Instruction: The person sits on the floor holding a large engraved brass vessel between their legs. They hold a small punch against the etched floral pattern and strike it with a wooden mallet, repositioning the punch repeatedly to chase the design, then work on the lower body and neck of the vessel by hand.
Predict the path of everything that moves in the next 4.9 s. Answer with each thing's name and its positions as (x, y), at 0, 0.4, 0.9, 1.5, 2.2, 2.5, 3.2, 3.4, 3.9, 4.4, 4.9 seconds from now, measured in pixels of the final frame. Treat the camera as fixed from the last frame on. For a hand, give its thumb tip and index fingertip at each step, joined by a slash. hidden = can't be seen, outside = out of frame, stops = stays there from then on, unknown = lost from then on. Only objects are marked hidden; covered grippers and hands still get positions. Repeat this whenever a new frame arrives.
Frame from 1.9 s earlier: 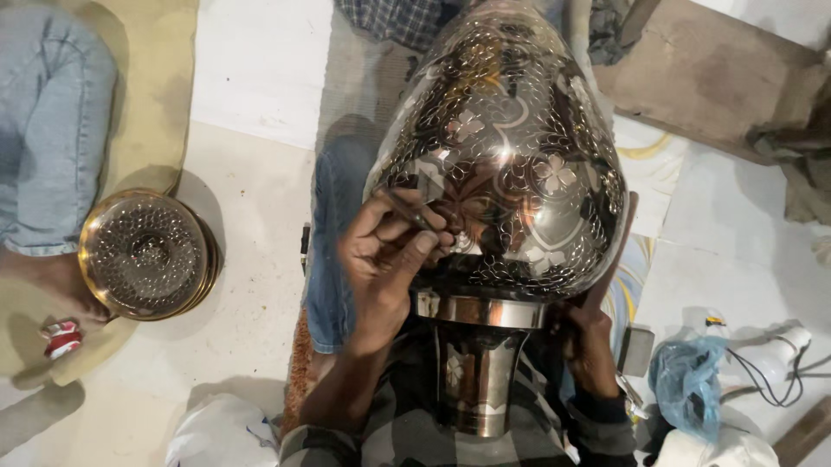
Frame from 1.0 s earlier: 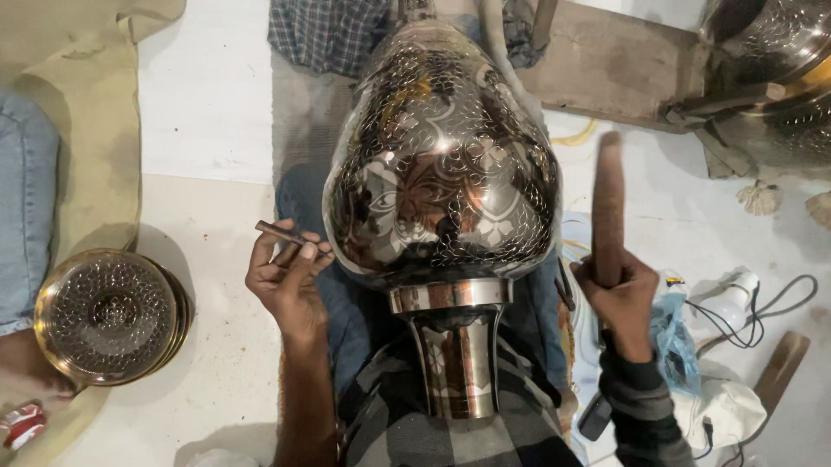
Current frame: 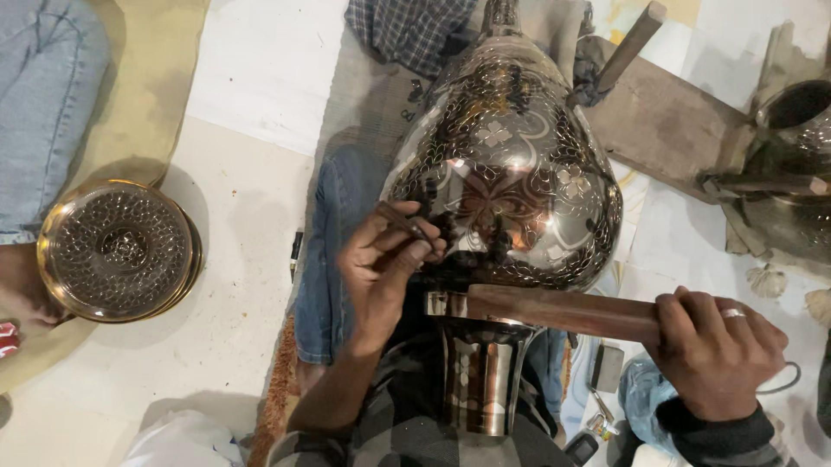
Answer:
small metal punch: (409, 228) (444, 242) hidden hidden hidden (537, 291) (526, 304) (524, 310) (525, 281) hidden hidden
wooden mallet stick: (578, 313) (581, 248) (452, 234) (433, 206) (571, 253) (657, 308) (630, 375) (590, 358) (662, 296) (504, 237) (463, 226)
left hand: (423, 238)/(416, 209) (447, 246)/(449, 224) (445, 262)/(450, 242) (450, 264)/(464, 243) (491, 287)/(528, 268) (502, 279)/(534, 290) (492, 282)/(518, 299) (494, 283)/(529, 309) (488, 293)/(526, 276) (485, 280)/(472, 248) (450, 247)/(446, 239)
right hand: (666, 306)/(677, 307) (588, 337)/(603, 307) (597, 274)/(565, 237) (601, 280)/(604, 249) (640, 347)/(655, 298) (603, 370)/(612, 365) (551, 370)/(563, 393) (569, 369)/(591, 373) (635, 367)/(652, 341) (647, 307)/(634, 257) (601, 297)/(589, 251)

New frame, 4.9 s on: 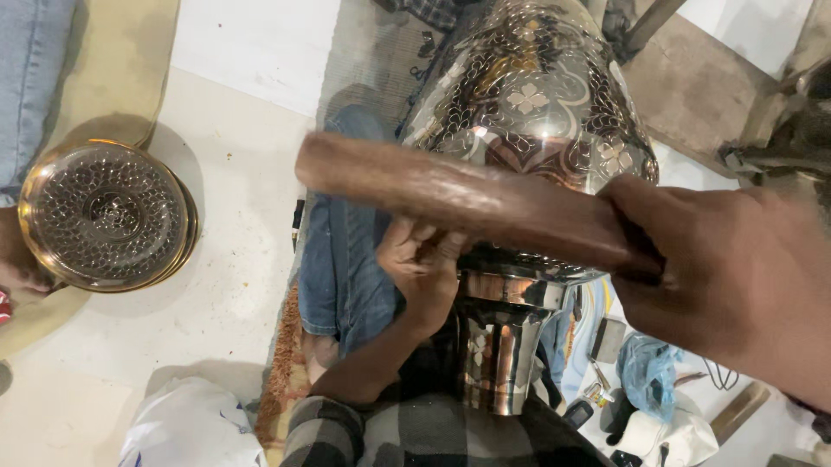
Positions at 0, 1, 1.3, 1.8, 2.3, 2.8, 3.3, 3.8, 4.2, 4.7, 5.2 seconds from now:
small metal punch: hidden (536, 272) (545, 277) (573, 304) (576, 297) hidden hidden hidden hidden (570, 278) (559, 307)
wooden mallet stick: (480, 205) (613, 240) (715, 277) (679, 352) (696, 355) (618, 309) (614, 286) (570, 269) (576, 260) (644, 287) (602, 335)
left hand: (464, 228)/(461, 219) (501, 267)/(533, 253) (529, 285)/(544, 263) (538, 271)/(578, 289) (561, 270)/(592, 298) (553, 249)/(613, 298) (537, 270)/(570, 274) (487, 274)/(494, 257) (488, 273)/(498, 259) (535, 244)/(586, 271) (541, 273)/(559, 288)
right hand: (632, 285)/(620, 235) (570, 323)/(589, 316) (629, 344)/(654, 347) (626, 360)/(655, 348) (576, 341)/(598, 344) (594, 334)/(610, 336) (632, 345)/(656, 328) (670, 336)/(685, 287) (666, 341)/(678, 295) (571, 330)/(587, 334) (581, 319)/(594, 326)

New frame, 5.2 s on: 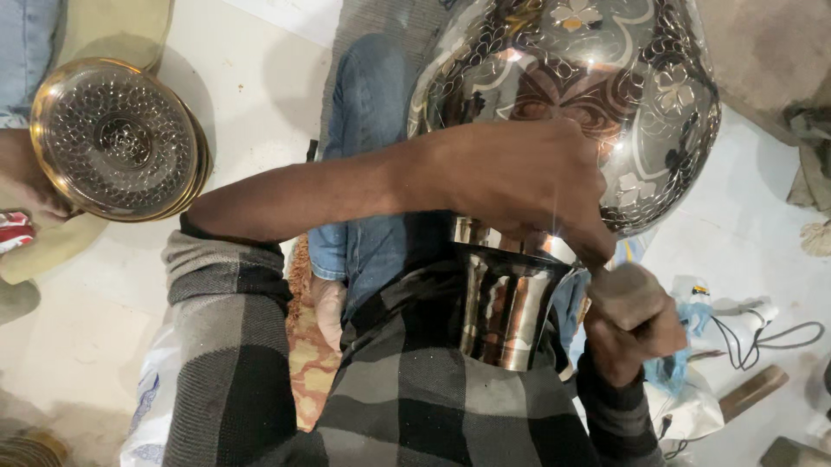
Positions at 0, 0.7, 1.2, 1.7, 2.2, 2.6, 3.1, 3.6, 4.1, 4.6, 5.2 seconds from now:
small metal punch: (592, 263) hidden hidden hidden (493, 143) hidden hidden hidden (603, 246) (605, 249) hidden
wooden mallet stick: (628, 301) (636, 275) (592, 236) (495, 222) (604, 65) (607, 77) (502, 96) (653, 207) (671, 329) (686, 317) (680, 245)
left hand: (576, 226)/(595, 244) (571, 197)/(614, 230) (506, 217)/(518, 197) (512, 225)/(510, 194) (506, 170)/(497, 140) (536, 171)/(538, 147) (507, 193)/(527, 177) (584, 196)/(642, 175) (594, 223)/(606, 241) (590, 213)/(609, 242) (558, 209)/(622, 172)
right hand: (607, 283)/(621, 291) (637, 310)/(662, 302) (708, 317)/(726, 261) (675, 284)/(669, 222) (643, 210)/(687, 191) (657, 237)/(688, 203) (717, 248)/(717, 188) (708, 312)/(745, 280) (596, 310)/(635, 296) (572, 303)/(592, 307) (680, 320)/(706, 302)

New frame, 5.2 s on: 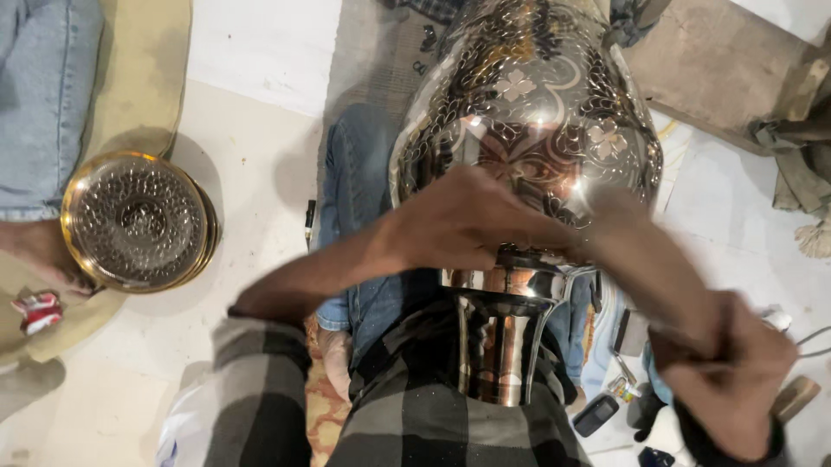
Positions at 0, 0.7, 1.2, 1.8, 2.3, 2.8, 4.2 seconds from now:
small metal punch: hidden hidden (492, 169) (499, 175) (523, 176) hidden hidden
wooden mallet stick: (653, 270) (493, 216) (554, 88) (468, 51) (476, 66) (554, 144) (596, 184)
left hand: (527, 252)/(579, 214) (467, 235)/(477, 219) (507, 189)/(495, 146) (496, 187)/(503, 158) (503, 189)/(529, 155) (513, 192)/(553, 166) (519, 235)/(572, 191)
right hand: (666, 342)/(686, 323) (666, 265)/(672, 229) (618, 211)/(638, 165) (651, 144)/(642, 88) (650, 143)/(657, 94) (704, 222)/(721, 178) (706, 271)/(717, 225)

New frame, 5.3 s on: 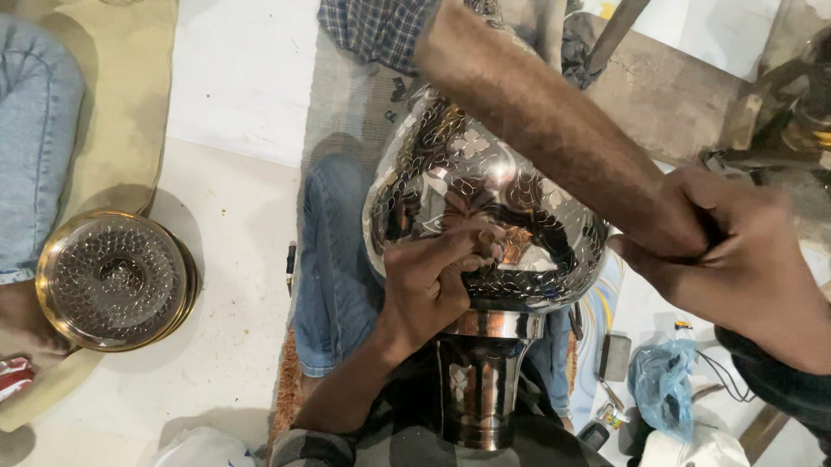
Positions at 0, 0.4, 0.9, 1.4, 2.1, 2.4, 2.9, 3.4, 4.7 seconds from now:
small metal punch: (486, 249) (472, 258) (446, 249) (418, 238) (579, 271) (582, 280) (578, 294) (568, 306) (537, 317)
wooden mallet stick: (565, 130) (496, 222) (432, 241) (555, 156) (634, 280) (728, 330) (663, 282) (699, 395) (627, 394)
left hand: (446, 256)/(484, 226) (452, 257)/(475, 247) (442, 282)/(446, 260) (438, 252)/(422, 228) (532, 258)/(600, 267) (542, 253)/(604, 276) (545, 276)/(598, 288) (534, 278)/(564, 304) (511, 292)/(531, 322)
right hand: (637, 260)/(644, 224) (667, 281)/(665, 248) (598, 265)/(601, 233) (579, 259)/(593, 228) (558, 346)/(576, 335) (602, 335)/(625, 334) (588, 337)/(609, 336) (576, 347)/(598, 349) (573, 344)/(579, 354)

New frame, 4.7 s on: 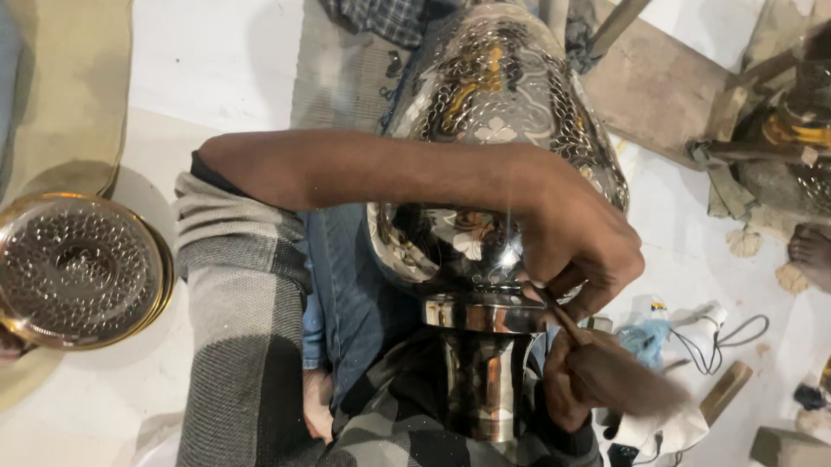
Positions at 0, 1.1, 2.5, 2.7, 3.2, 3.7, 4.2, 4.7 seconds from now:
small metal punch: (558, 313) (646, 275) (576, 324) (572, 323) (560, 328) (553, 322) (547, 314) (558, 310)
wooden mallet stick: (626, 380) (685, 395) (623, 393) (628, 410) (575, 373) (582, 399) (574, 400) (590, 387)
left hand: (531, 287)/(551, 317) (598, 270)/(648, 297) (547, 289)/(581, 325) (543, 293)/(568, 331) (531, 293)/(551, 324) (524, 294)/(541, 325) (524, 277)/(547, 310) (532, 277)/(541, 300)
right hand: (574, 332)/(578, 342) (559, 336)/(577, 343) (572, 341)/(589, 351) (587, 352)/(591, 346) (586, 333)/(593, 343) (586, 328)/(588, 336) (592, 327)/(591, 338) (584, 318)/(592, 332)

